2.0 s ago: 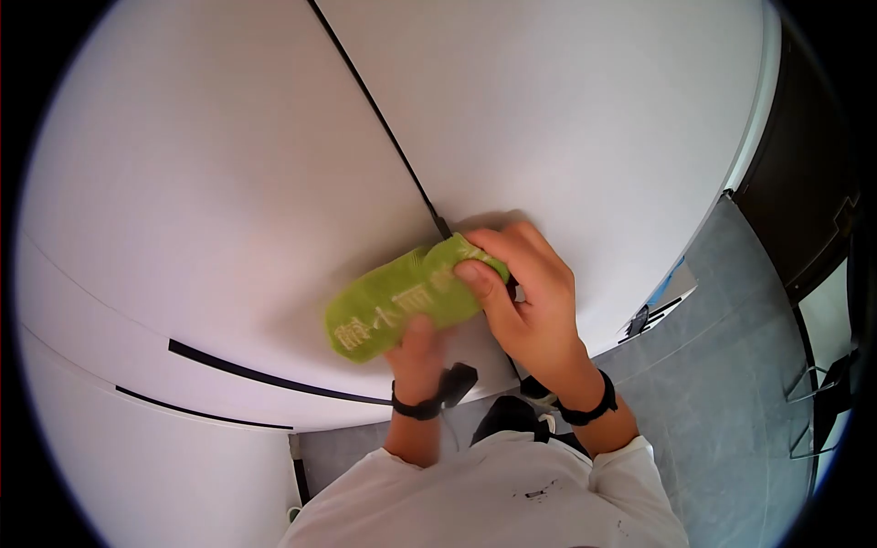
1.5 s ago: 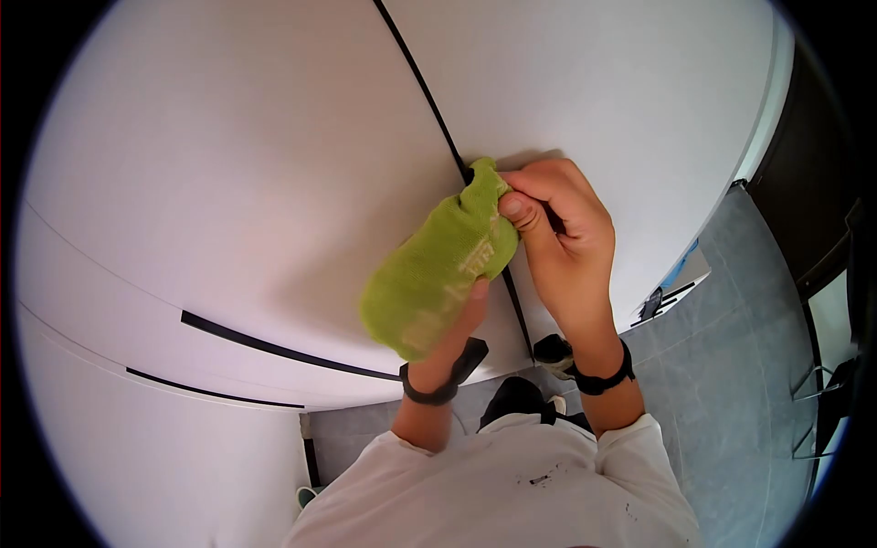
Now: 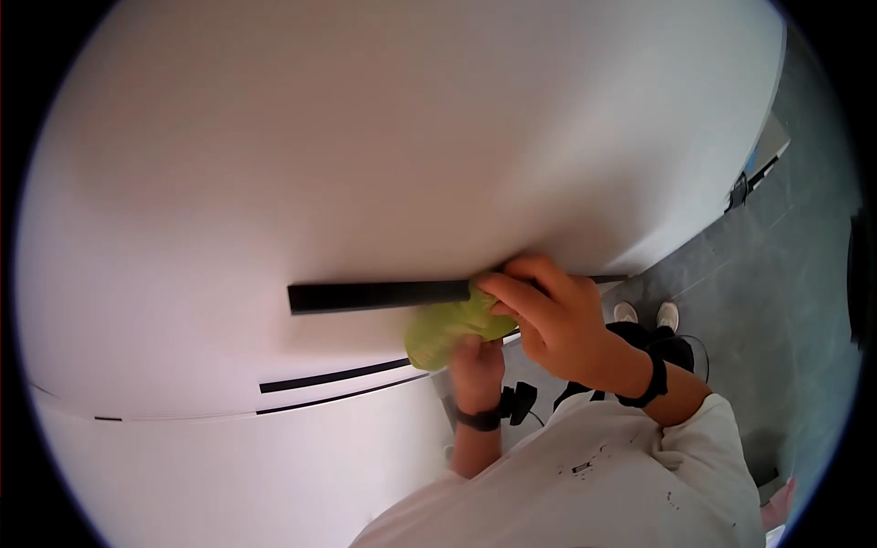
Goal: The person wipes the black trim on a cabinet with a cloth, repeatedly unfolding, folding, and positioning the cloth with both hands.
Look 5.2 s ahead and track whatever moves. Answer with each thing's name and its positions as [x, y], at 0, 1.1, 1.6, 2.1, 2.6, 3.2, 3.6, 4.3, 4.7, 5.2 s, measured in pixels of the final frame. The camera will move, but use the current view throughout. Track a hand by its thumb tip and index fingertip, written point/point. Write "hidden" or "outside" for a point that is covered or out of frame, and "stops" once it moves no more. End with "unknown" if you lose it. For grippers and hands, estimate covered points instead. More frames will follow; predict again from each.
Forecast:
green cloth: [452, 326] [436, 355] [305, 412] [303, 414] [309, 412] [306, 408] [294, 401] [299, 406] [296, 403] [288, 400]
left hand: [466, 335]/[465, 293] [456, 365]/[432, 344] [303, 404]/[295, 399] [312, 420]/[300, 404] [322, 407]/[302, 400] [315, 414]/[291, 394] [305, 414]/[281, 396] [303, 425]/[282, 397] [297, 418]/[283, 401] [303, 417]/[282, 394]
right hand: [502, 304]/[489, 278] [467, 345]/[448, 331] [302, 400]/[276, 389] [294, 398]/[267, 391] [298, 397]/[277, 387] [304, 406]/[278, 393] [298, 407]/[263, 392] [300, 405]/[271, 390] stops

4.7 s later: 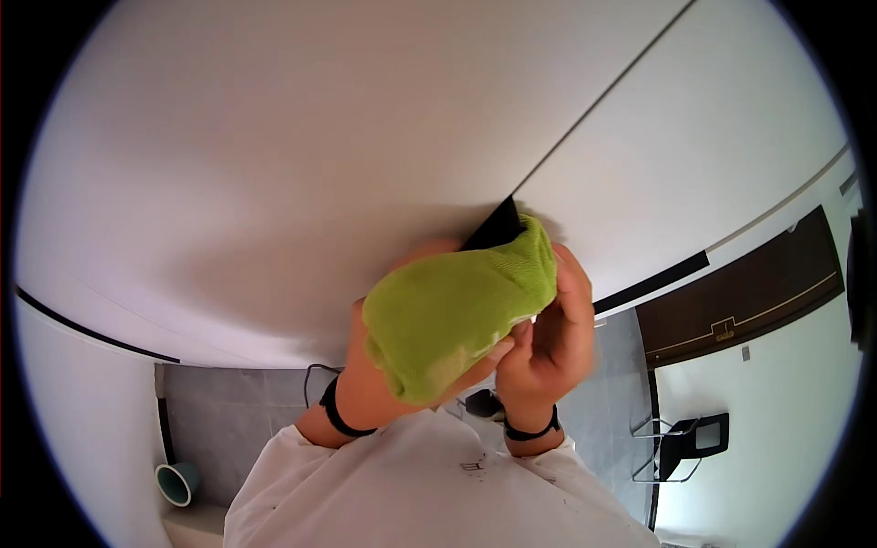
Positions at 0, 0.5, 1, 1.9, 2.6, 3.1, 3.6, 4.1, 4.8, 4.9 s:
green cloth: [455, 306] [439, 285] [429, 280] [412, 281] [385, 320] [381, 348] [407, 380] [406, 402] [307, 405] [301, 413]
left hand: [510, 341]/[492, 280] [418, 352]/[316, 255] [373, 314]/[349, 259] [328, 311]/[313, 267] [338, 337]/[323, 306] [371, 372]/[349, 344] [379, 408]/[359, 364] [365, 412]/[384, 377] [303, 446]/[294, 404] [300, 451]/[283, 417]
right hand: [500, 306]/[543, 252] [495, 303]/[540, 249] [463, 324]/[531, 245] [461, 282]/[524, 233] [419, 322]/[453, 308] [410, 342]/[436, 318] [431, 383]/[444, 335] [434, 392]/[444, 344] [343, 395]/[325, 364] [343, 393]/[325, 364]

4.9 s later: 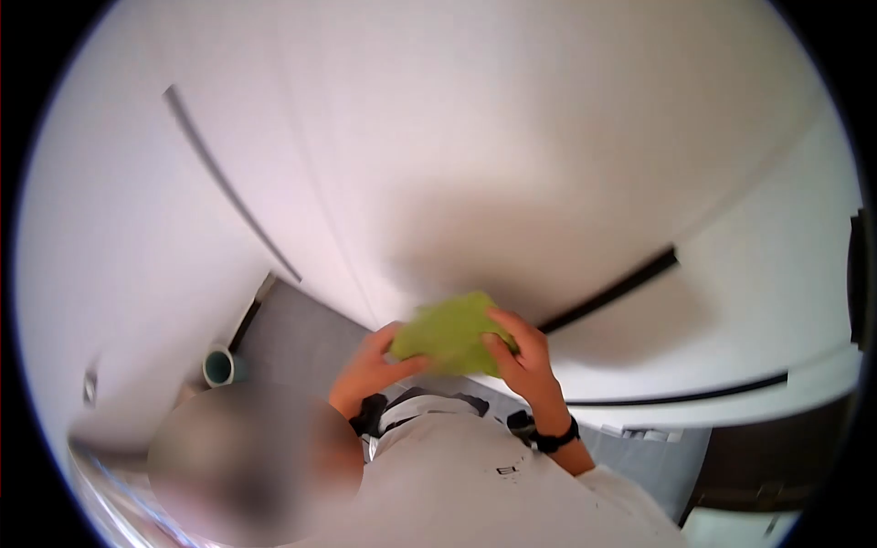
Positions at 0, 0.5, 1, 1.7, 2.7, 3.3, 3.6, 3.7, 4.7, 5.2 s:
green cloth: [452, 336] [608, 317] [555, 293] [334, 248] [295, 150] [288, 108] [270, 115] [253, 119] [216, 146] [236, 140]
left hand: [428, 365]/[429, 336] [509, 342]/[508, 333] [459, 318]/[463, 310] [298, 275]/[296, 260] [248, 149]/[255, 137] [229, 117]/[233, 111] [216, 120]/[216, 116] [205, 119]/[205, 114] [188, 130]/[197, 128] [188, 131]/[201, 129]
right hand: [495, 334]/[496, 307] [653, 338]/[686, 330] [606, 279]/[641, 262] [399, 188]/[426, 174] [319, 140]/[331, 107] [334, 78]/[348, 42] [335, 97]/[343, 117] [318, 108]/[326, 144] [261, 153]/[270, 140] [279, 150]/[286, 139]

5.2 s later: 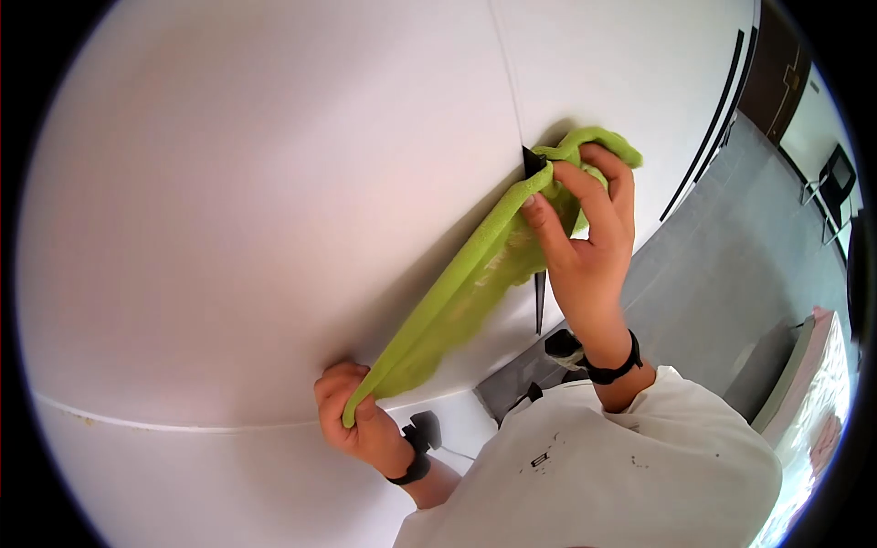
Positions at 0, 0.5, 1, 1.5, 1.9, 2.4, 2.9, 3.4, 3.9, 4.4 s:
green cloth: [473, 271] [488, 270] [472, 281] [470, 268] [459, 266] [518, 262] [473, 279] [432, 316] [478, 313] [469, 294]
left hand: [366, 398]/[357, 385] [370, 398]/[358, 383] [338, 401]/[334, 377] [336, 365]/[342, 358] [370, 353]/[370, 351] [445, 327]/[436, 333] [338, 361]/[340, 353] [323, 397]/[323, 385] [414, 355]/[441, 327] [449, 363]/[438, 330]
right hand: [532, 199]/[553, 166] [550, 196]/[564, 161] [526, 208]/[544, 187] [518, 214]/[537, 193] [492, 222]/[505, 201] [548, 226]/[555, 210] [546, 245]/[533, 205] [512, 227]/[522, 203] [510, 214]/[521, 186] [497, 208]/[519, 181]

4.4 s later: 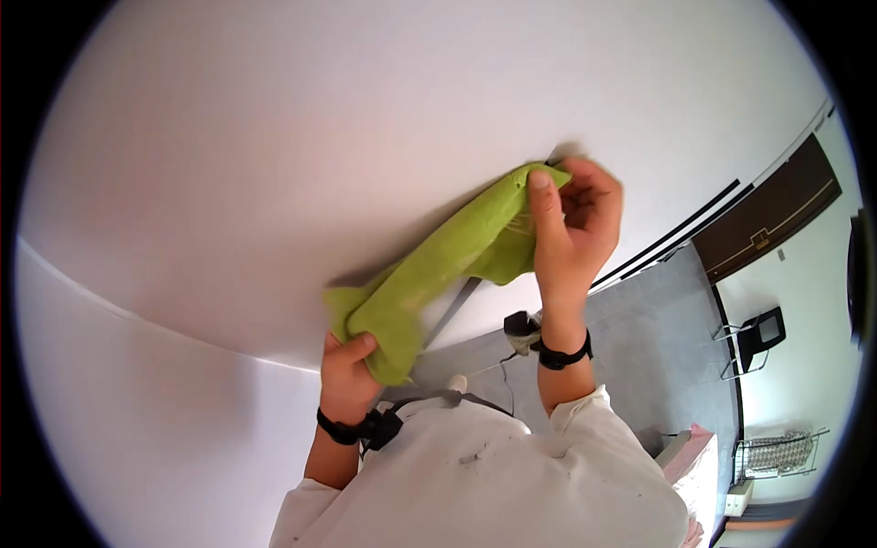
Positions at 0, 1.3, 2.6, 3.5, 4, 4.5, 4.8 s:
green cloth: [445, 260] [460, 279] [469, 269] [456, 247] [462, 245] [442, 264] [418, 283]
left hand: [374, 339]/[375, 294] [302, 316]/[273, 278] [370, 320]/[373, 305] [304, 317]/[301, 311] [308, 326]/[306, 320] [299, 342]/[294, 333] [292, 350]/[282, 341]
right hand: [533, 178]/[565, 165] [552, 205]/[554, 195] [564, 175]/[553, 163] [560, 173]/[562, 164] [551, 180]/[568, 167] [530, 199]/[544, 199] [511, 221]/[525, 222]

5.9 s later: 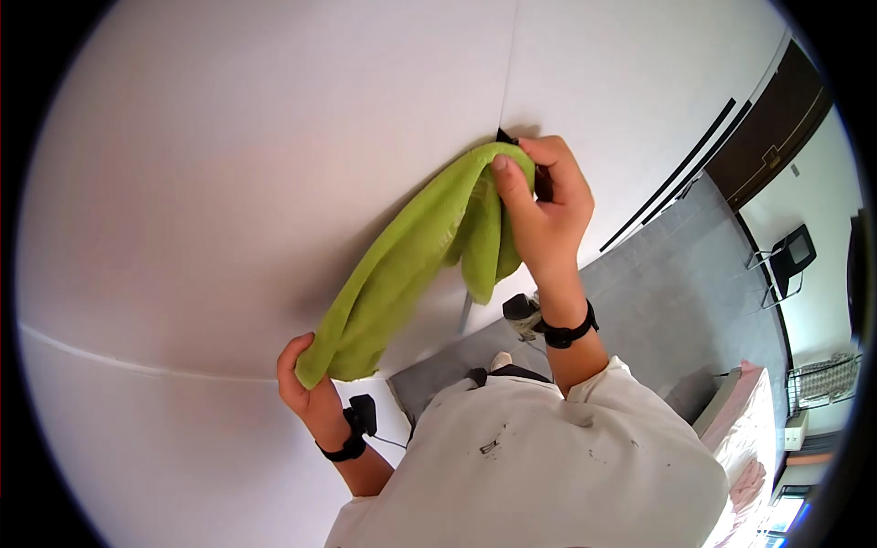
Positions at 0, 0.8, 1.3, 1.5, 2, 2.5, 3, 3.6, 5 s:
green cloth: [418, 253] [400, 255] [397, 264] [387, 261] [376, 260] [394, 252] [408, 272] [410, 281] [387, 263]
left hand: [311, 353]/[303, 335] [294, 339]/[289, 321] [279, 342]/[274, 325] [273, 344]/[271, 326] [276, 350]/[277, 335] [294, 338]/[296, 330] [274, 356]/[293, 342] [270, 369]/[280, 328] [277, 365]/[288, 351]
right hand: [493, 161]/[507, 148] [452, 184]/[470, 152] [459, 191]/[466, 163] [449, 181]/[457, 160] [444, 174]/[454, 159] [471, 161]/[492, 157] [501, 195]/[499, 192] [497, 204]/[480, 188] [442, 149]/[440, 138]

